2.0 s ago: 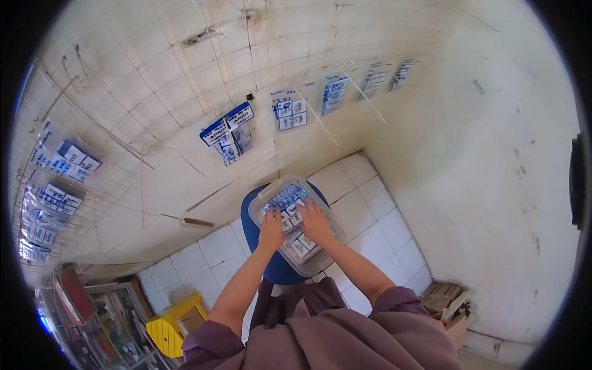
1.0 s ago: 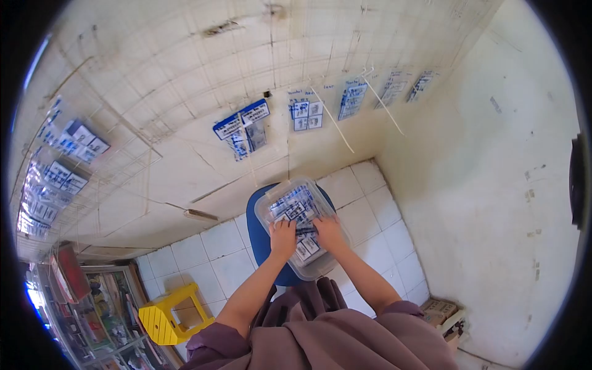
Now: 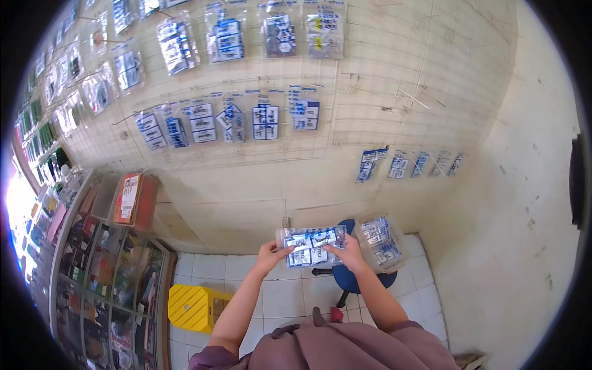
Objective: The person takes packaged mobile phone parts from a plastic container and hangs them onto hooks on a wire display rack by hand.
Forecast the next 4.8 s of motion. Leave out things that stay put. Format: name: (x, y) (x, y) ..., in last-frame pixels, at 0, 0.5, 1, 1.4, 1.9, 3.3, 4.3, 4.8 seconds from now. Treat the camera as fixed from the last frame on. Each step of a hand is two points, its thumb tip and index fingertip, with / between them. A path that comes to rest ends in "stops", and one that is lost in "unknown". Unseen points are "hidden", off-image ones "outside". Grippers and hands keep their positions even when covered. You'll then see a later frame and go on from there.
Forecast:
clear parts packet with white and blue labels: (311, 247) (279, 247) (265, 190) (257, 166) (250, 144) (253, 171) (252, 145) (258, 158)
left hand: (293, 249)/(287, 244) (265, 248)/(261, 239) (252, 188)/(246, 178) (244, 163)/(239, 154) (234, 141)/(233, 137) (236, 165)/(239, 158) (234, 137)/(230, 141) (233, 155)/(231, 154)
right hand: (324, 248)/(329, 236) (292, 248)/(294, 237) (275, 189)/(279, 178) (272, 165)/(277, 154) (282, 137)/(283, 134) (272, 155)/(272, 147) (268, 135)/(275, 130) (273, 149)/(282, 145)

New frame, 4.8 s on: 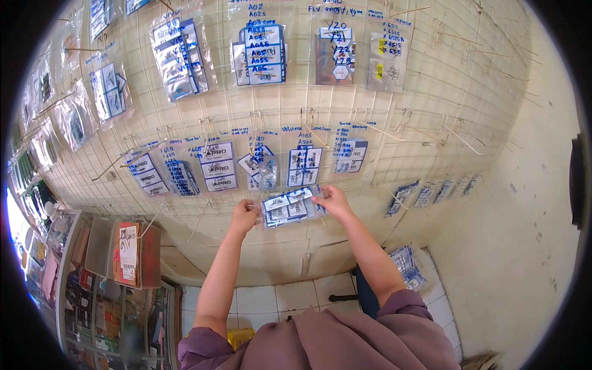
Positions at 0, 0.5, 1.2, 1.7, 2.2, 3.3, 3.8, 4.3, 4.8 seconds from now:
clear parts packet with white and blue labels: (290, 207) (290, 208) (290, 208) (289, 207) (289, 203) (229, 255) (199, 289) (164, 275) (158, 260)
left hand: (261, 206)/(257, 203) (261, 208)/(255, 204) (249, 204)/(261, 208) (248, 207)/(272, 210) (249, 209)/(261, 211) (197, 267)/(202, 264) (179, 295)/(174, 283) (135, 257)/(137, 257) (132, 238)/(134, 239)
right hand: (311, 199)/(318, 190) (312, 197)/(319, 195) (314, 198)/(318, 195) (316, 192)/(319, 193) (317, 186)/(315, 186) (254, 256)/(249, 239) (190, 288)/(185, 275) (154, 254)/(156, 255) (149, 236)/(150, 238)

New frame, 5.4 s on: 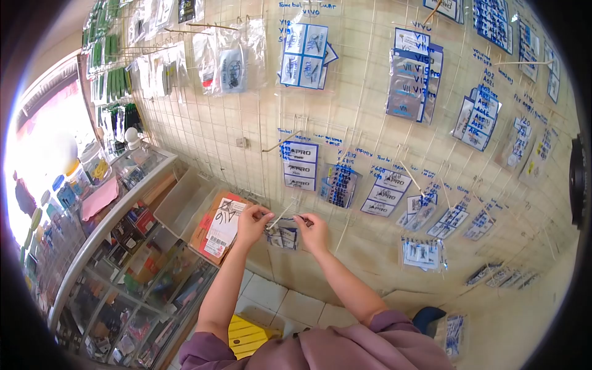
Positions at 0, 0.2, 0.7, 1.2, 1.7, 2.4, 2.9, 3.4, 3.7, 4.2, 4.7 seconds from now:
clear parts packet with white and blue labels: (282, 235) (291, 223) (298, 220) (292, 216) stops
clear parts packet with pale blue contents: (423, 253) (423, 253) (423, 253) (423, 253) (423, 253) (422, 252) (432, 276) (352, 308) (327, 294) (327, 271) (331, 257)
left hand: (274, 216)/(269, 215) (281, 209)/(277, 205) (287, 206)/(279, 198) (318, 267)/(316, 262) (417, 291)/(421, 281) (419, 269)/(427, 263) (424, 301)/(435, 292) (352, 307)/(344, 287) (319, 275)/(317, 275) (316, 249)/(314, 250) (325, 236)/(321, 235)
right hand: (294, 217)/(298, 219) (304, 210)/(309, 212) (306, 216)/(312, 209) (333, 275)/(338, 269) (425, 289)/(428, 286) (445, 262)/(446, 265) (465, 277)/(465, 280) (376, 300)/(378, 297) (351, 280)/(351, 281) (348, 253)/(349, 257) (353, 241)/(356, 243)

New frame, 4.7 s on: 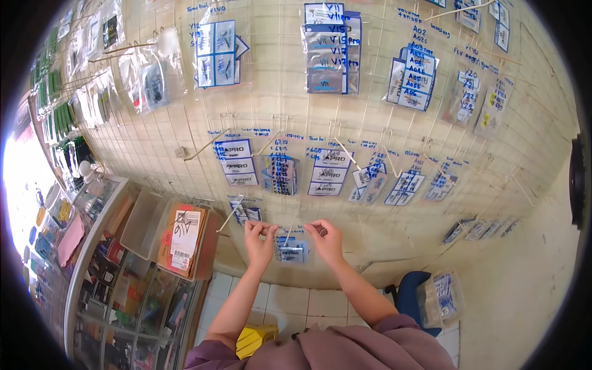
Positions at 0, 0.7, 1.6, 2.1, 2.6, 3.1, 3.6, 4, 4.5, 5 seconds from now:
clear parts packet with pale blue contents: (291, 246) (297, 219) stops
clear parts packet with narrow blue label: hidden hidden hidden hidden hidden hidden (447, 280) (450, 279) (462, 283) (426, 291)
left hand: (276, 228)/(272, 228) (287, 218)/(277, 215) (365, 304)/(363, 303) (440, 322)/(439, 322) (450, 308)/(450, 305) (438, 293)/(439, 287) (436, 284)/(436, 281) (445, 288)/(445, 285) (460, 282)/(458, 277) (424, 286)/(421, 283)
right hand: (306, 226)/(309, 228) (313, 226)/(319, 218) (409, 324)/(411, 322) (464, 333)/(463, 332) (460, 316)/(460, 314) (448, 302)/(450, 298) (447, 285)/(446, 277) (453, 285)/(452, 284) (474, 279)/(475, 278) (448, 301)/(448, 294)

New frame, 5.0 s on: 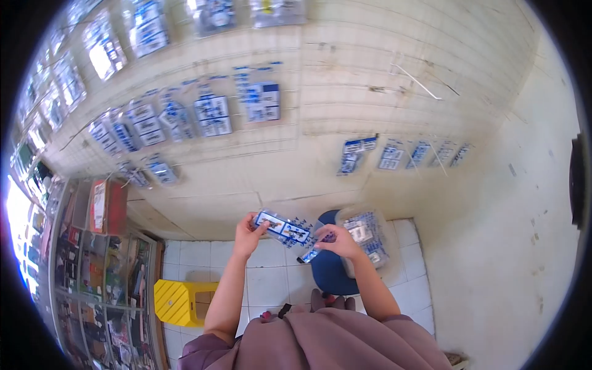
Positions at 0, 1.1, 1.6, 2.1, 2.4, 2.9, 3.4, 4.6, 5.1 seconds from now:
clear parts packet with narrow blue label: (287, 230) (196, 222) (190, 194) (194, 193) (200, 177) (200, 167) stops
left hand: (268, 223)/(265, 219) (177, 204)/(176, 204) (173, 186)/(172, 185) (176, 178)/(174, 178) (179, 163)/(176, 164) (184, 168)/(177, 167) (242, 207)/(241, 204) (368, 229)/(368, 224) (368, 224)/(370, 214)
right hand: (317, 246)/(317, 236) (191, 208)/(192, 201) (184, 182)/(186, 177) (186, 174)/(189, 171) (190, 158)/(194, 155) (197, 163)/(203, 154) (261, 219)/(268, 212) (381, 249)/(387, 243) (375, 240)/(381, 235)

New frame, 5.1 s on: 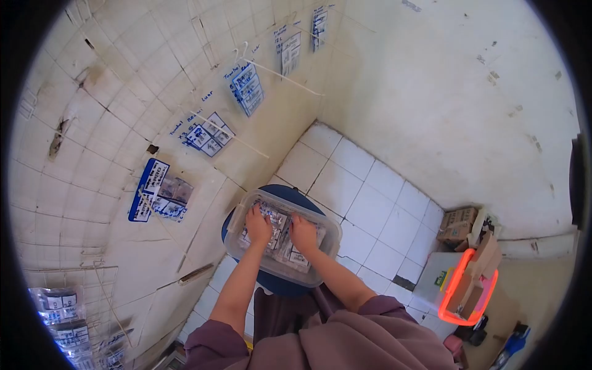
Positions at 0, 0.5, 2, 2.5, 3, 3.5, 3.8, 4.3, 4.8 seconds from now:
clear parts packet with dark gray contents: (270, 225) (277, 223) (154, 365) (145, 349) (122, 322) (116, 312) stops
left hand: (267, 216)/(259, 204) (270, 225)/(267, 223) outside (125, 369)/(125, 368) (105, 345)/(106, 343) (98, 338)/(95, 340) (122, 346)/(115, 351) (203, 325)/(196, 322) (268, 267)/(263, 260)
right hand: (291, 225)/(292, 214) (286, 229)/(289, 211) outside (124, 361)/(122, 356) (105, 340)/(104, 336) (96, 328)/(94, 325) (120, 336)/(111, 329) (233, 318)/(231, 311) (308, 248)/(310, 238)

